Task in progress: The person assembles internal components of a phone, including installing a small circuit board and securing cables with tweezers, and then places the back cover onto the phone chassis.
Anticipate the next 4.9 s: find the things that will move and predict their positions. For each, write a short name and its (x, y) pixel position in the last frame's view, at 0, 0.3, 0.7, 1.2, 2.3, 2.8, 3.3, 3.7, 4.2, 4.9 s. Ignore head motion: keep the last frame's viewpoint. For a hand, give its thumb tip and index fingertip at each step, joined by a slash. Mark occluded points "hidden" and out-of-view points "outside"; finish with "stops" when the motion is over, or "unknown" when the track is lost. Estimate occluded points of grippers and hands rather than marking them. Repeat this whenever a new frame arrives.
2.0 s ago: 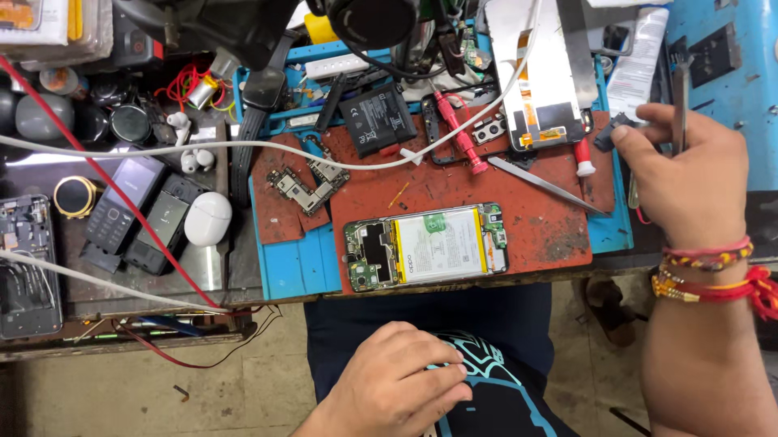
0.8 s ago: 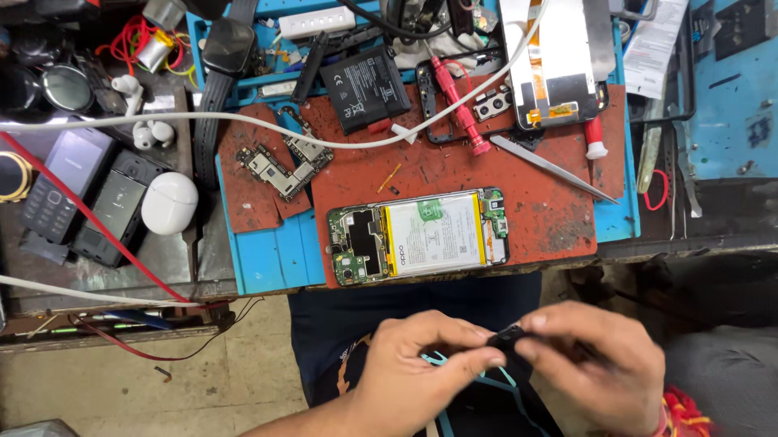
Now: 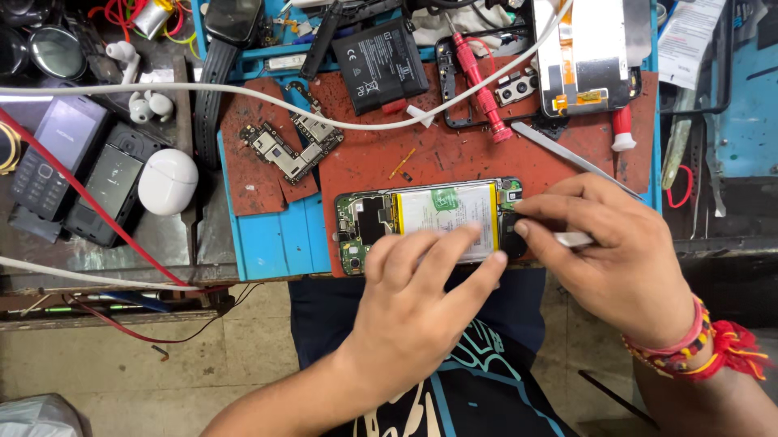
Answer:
small black speaker module: (513, 237) (511, 235) hidden hidden (517, 220) stops
metal tweezers: (574, 239) (557, 237) (524, 280) (519, 305) (731, 98) hidden hidden hidden (765, 110) (765, 110)
display panel with orange flex cable: (581, 51) (581, 51) (581, 51) (581, 51) (581, 51) (581, 51) outside outside (734, 24) (705, 47)
white cable: (334, 123) (334, 123) (334, 123) (334, 123) (334, 123) (334, 123) (334, 123) (334, 123) (334, 123) (233, 94)
left hand: (472, 293)/(497, 258) (479, 279)/(504, 243) (486, 285)/(502, 244) (480, 284)/(499, 245) (468, 291)/(497, 237) (470, 333)/(484, 306) (461, 339)/(473, 318) (456, 340)/(472, 315) (447, 295)/(452, 266) (449, 14)/outside
right hand: (526, 228)/(522, 203) (523, 233)/(523, 206) (523, 250)/(512, 219) (530, 250)/(513, 225) (703, 130)/(722, 110) (642, 88)/(686, 57) (556, 72)/outside (604, 69)/outside (723, 110)/outside (712, 136)/outside

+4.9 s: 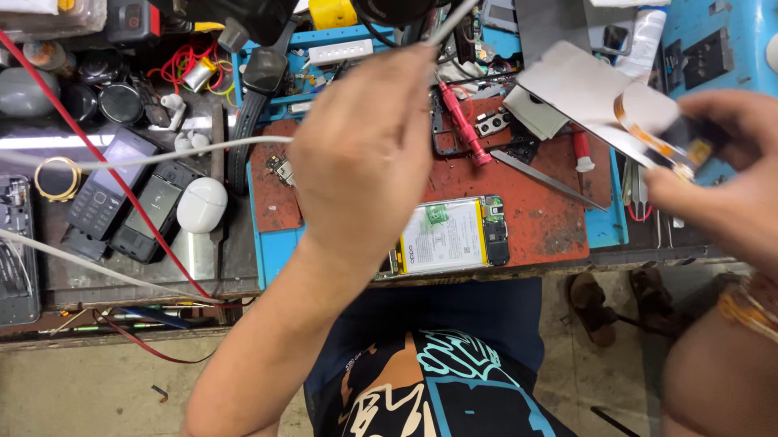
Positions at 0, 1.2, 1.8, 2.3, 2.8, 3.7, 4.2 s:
display panel with orange flex cable: (614, 109) (608, 47) stops
white cable: (280, 140) (267, 151) (310, 149) stops
pink precision screwdriver: (462, 120) (456, 118) (620, 117) (650, 138) (642, 136) (630, 151) (630, 151)
black phone back frame: (496, 114) (496, 114) (496, 114) (511, 119) (507, 107) (567, 185) (595, 266)
folded white cloth: (535, 112) (535, 112) (535, 112) (535, 112) (515, 97) (479, 133) (479, 133)
left hand: (423, 90)/(422, 65) (358, 122)/(353, 116) (427, 167)/(420, 147) (454, 168)/(444, 161) (433, 123)/(427, 114) (413, 192)/(426, 181) (511, 346)/(509, 333)
right hand: (643, 175)/(689, 106) (471, 164)/(486, 143) (635, 161)/(644, 150) (665, 175)/(671, 176) (648, 165)/(656, 171) (665, 232)/(706, 165) (519, 331)/(602, 241)

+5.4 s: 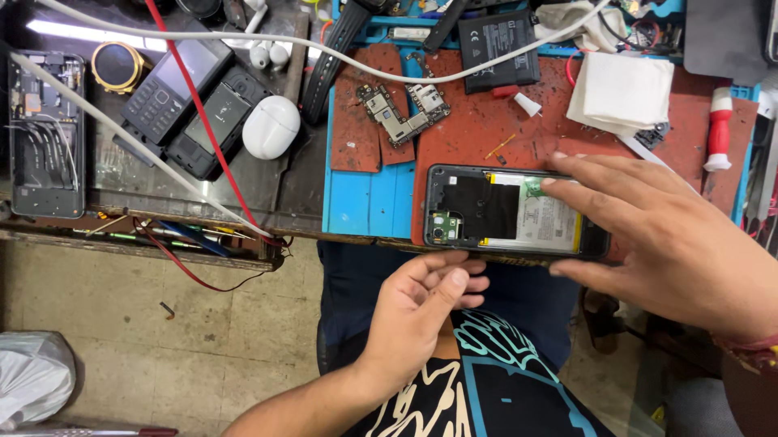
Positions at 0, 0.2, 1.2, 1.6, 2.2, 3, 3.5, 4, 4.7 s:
opened Oppo phone chassis: (518, 211) (521, 211) (505, 214) (496, 221) (489, 212) (499, 361) (495, 375) (538, 364) (513, 382)
black phone back frame: (515, 211) (518, 211) (503, 214) (495, 221) (488, 212) (499, 361) (495, 375) (538, 364) (513, 382)
left hand: (456, 273)/(469, 256) (464, 263)/(481, 257) (487, 266)/(496, 257) (481, 257)/(491, 255) (473, 234)/(479, 214) (465, 365)/(485, 346) (477, 348)/(496, 328) (509, 393)/(530, 359) (506, 365)/(526, 353)
right hand: (560, 273)/(549, 176) (561, 275)/(557, 164) (550, 270)/(553, 169) (531, 283)/(548, 182) (509, 298)/(541, 179) (549, 323)/(533, 302) (552, 360)/(540, 334) (600, 355)/(580, 334) (596, 356)/(580, 333)

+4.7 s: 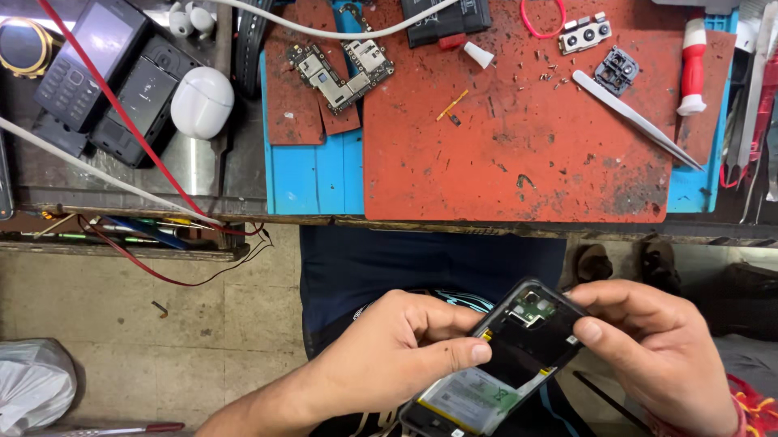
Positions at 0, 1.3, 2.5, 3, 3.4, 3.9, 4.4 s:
opened Oppo phone chassis: (496, 364) (491, 394) (461, 379) (464, 319) (481, 338) (505, 364) (475, 347)
black phone back frame: (496, 364) (491, 394) (461, 379) (464, 319) (481, 338) (505, 364) (475, 347)
left hand: (483, 354)/(505, 337) (479, 409)/(478, 394) (428, 395)/(436, 365) (404, 308)/(412, 272) (450, 332)/(462, 297) (465, 374)/(483, 342) (436, 335)/(457, 314)
right hand: (583, 327)/(566, 303) (513, 416)/(506, 385) (505, 400)/(501, 382) (519, 333)/(511, 322) (532, 330)/(530, 285) (558, 373)/(549, 346) (533, 349)/(524, 327)

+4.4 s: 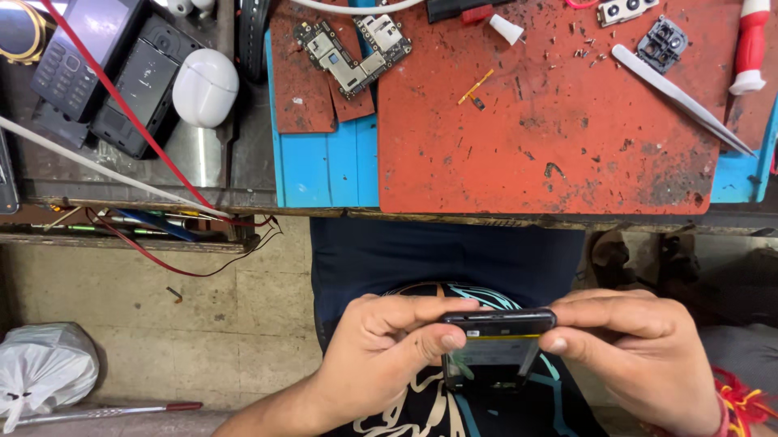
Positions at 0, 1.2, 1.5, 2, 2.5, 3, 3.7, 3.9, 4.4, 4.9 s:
opened Oppo phone chassis: (495, 344) (476, 326) (460, 308) (458, 340) (460, 346) (459, 344) (454, 330) (446, 370) (502, 397) (503, 395)
black phone back frame: (495, 344) (476, 326) (460, 308) (458, 340) (460, 346) (459, 344) (454, 330) (446, 370) (502, 397) (503, 395)
left hand: (455, 333)/(478, 310) (434, 337)/(458, 309) (421, 323)/(422, 290) (483, 373)/(493, 344) (484, 375)/(494, 351) (478, 374)/(493, 347) (431, 346)/(449, 309) (417, 378)/(434, 357) (491, 417)/(474, 394) (475, 409)/(469, 391)
right hand: (554, 345)/(545, 322) (524, 335)/(512, 328) (522, 326)/(503, 305) (524, 378)/(557, 345) (529, 380)/(562, 354) (528, 391)/(527, 352) (534, 349)/(518, 337) (534, 380)/(517, 365) (526, 423)/(524, 396) (549, 423)/(538, 395)

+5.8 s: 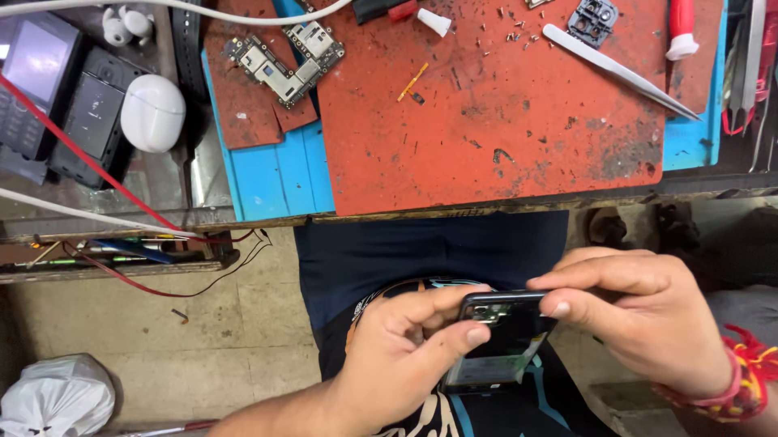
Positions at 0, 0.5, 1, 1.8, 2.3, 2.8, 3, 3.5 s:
opened Oppo phone chassis: (498, 339) (494, 341) (459, 348) (419, 345) (421, 367) (457, 316) (470, 318) (504, 352)
black phone back frame: (498, 339) (494, 341) (459, 348) (419, 345) (421, 367) (457, 316) (470, 318) (504, 352)
left hand: (470, 335)/(484, 299) (519, 352)/(519, 320) (455, 329)/(457, 307) (374, 325)/(380, 305) (369, 337)/(386, 321) (394, 276)/(428, 246) (395, 287)/(441, 236) (460, 328)/(450, 277)
right hand: (551, 308)/(539, 288) (547, 354)/(534, 336) (500, 364)/(497, 347) (485, 377)/(468, 358) (463, 419)/(419, 333) (503, 324)/(452, 317) (505, 306)/(467, 297) (506, 314)/(497, 357)

